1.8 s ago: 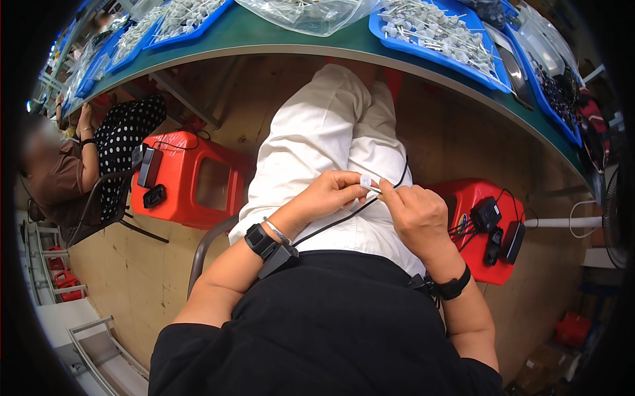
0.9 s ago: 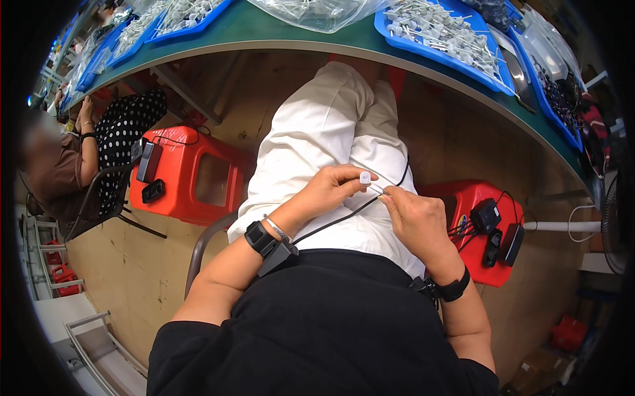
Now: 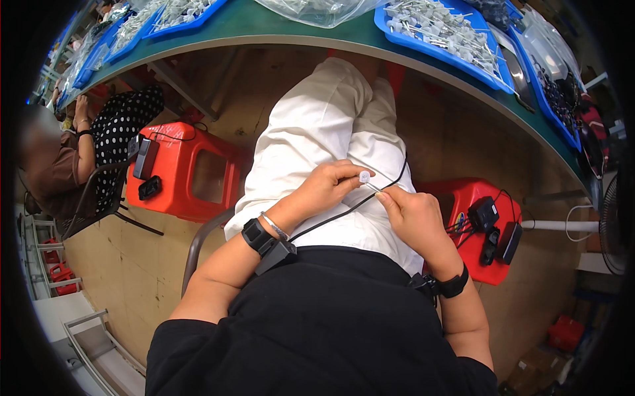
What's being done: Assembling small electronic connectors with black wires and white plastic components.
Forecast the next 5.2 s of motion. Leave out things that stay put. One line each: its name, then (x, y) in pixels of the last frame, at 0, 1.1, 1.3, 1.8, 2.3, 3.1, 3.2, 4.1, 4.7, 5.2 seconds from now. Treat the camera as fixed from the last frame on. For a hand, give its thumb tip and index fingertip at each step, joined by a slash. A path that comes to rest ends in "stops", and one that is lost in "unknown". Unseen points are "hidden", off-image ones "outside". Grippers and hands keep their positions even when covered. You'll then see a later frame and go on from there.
left hand: (363, 180)/(371, 175) (362, 185)/(372, 181) (363, 185)/(371, 181) (361, 186)/(370, 180) (360, 184)/(368, 179) (358, 183)/(368, 179) (358, 183)/(368, 178) (363, 184)/(371, 183) (359, 182)/(365, 183) (360, 184)/(364, 188)
right hand: (381, 197)/(390, 201) (382, 196)/(374, 215) (382, 196)/(374, 215) (380, 195)/(373, 214) (379, 196)/(373, 214) (379, 196)/(375, 214) (379, 196)/(375, 214) (381, 197)/(387, 195) (380, 196)/(394, 197) (380, 192)/(389, 187)

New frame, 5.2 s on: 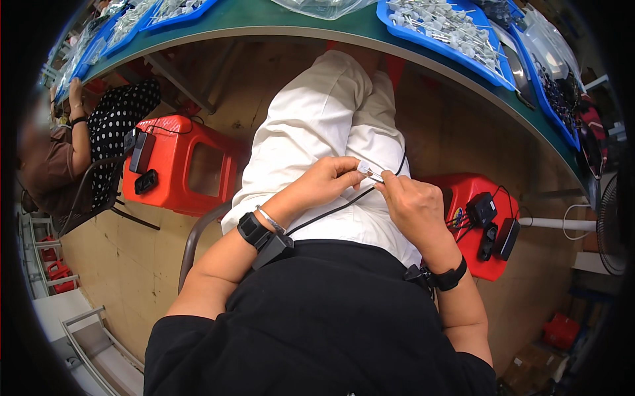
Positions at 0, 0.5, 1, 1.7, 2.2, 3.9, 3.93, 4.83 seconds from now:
left hand: (359, 178)/(363, 182) (360, 177)/(362, 182) (364, 180)/(360, 194) (362, 175)/(364, 178) (361, 172)/(364, 172) (361, 178)/(373, 177) (361, 179)/(373, 177) (366, 176)/(379, 172)

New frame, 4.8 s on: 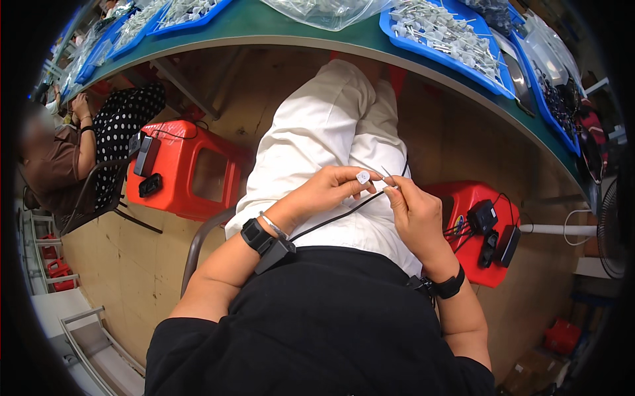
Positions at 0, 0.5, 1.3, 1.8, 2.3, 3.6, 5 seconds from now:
small white plastic connector: (363, 177) (367, 172) (368, 191) (375, 180) (367, 183) (368, 181) (366, 177)
metal tweezers: (390, 181) (395, 185) (386, 197) (392, 188) (398, 188) (381, 191) (381, 188)
right hand: (387, 189)/(391, 181) (376, 185)/(369, 181) (379, 200)/(378, 195) (384, 193)/(379, 189) (389, 190)/(392, 174) (377, 198)/(388, 190) (382, 196)/(389, 185)

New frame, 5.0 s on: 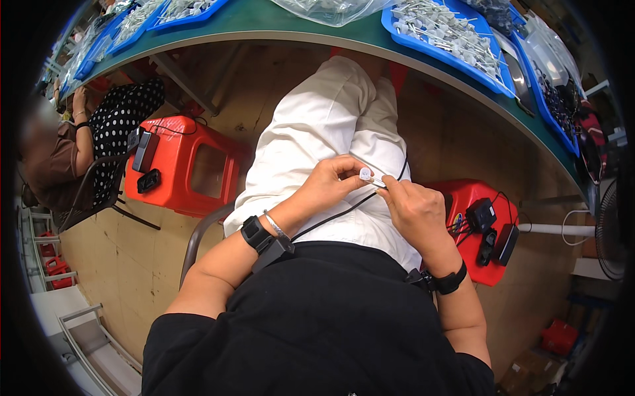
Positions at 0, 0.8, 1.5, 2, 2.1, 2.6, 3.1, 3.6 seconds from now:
small white plastic connector: (365, 173) (363, 172) (363, 177) (362, 179) (369, 179) (342, 167) (355, 169) (362, 173)
metal tweezers: (381, 184) (380, 183) (379, 187) (376, 187) (383, 188) (374, 168) (383, 172) (381, 182)
left hand: (369, 178)/(370, 176) (368, 177)/(370, 177) (367, 179)/(370, 179) (367, 182)/(369, 181) (368, 181)/(371, 180) (349, 175)/(355, 171) (358, 174)/(362, 174) (367, 175)/(370, 174)
right hand: (381, 193)/(389, 182) (382, 192)/(390, 184) (381, 192)/(392, 190) (380, 194)/(393, 194) (384, 195)/(395, 193) (374, 186)/(381, 176) (389, 185)/(391, 176) (386, 191)/(389, 180)

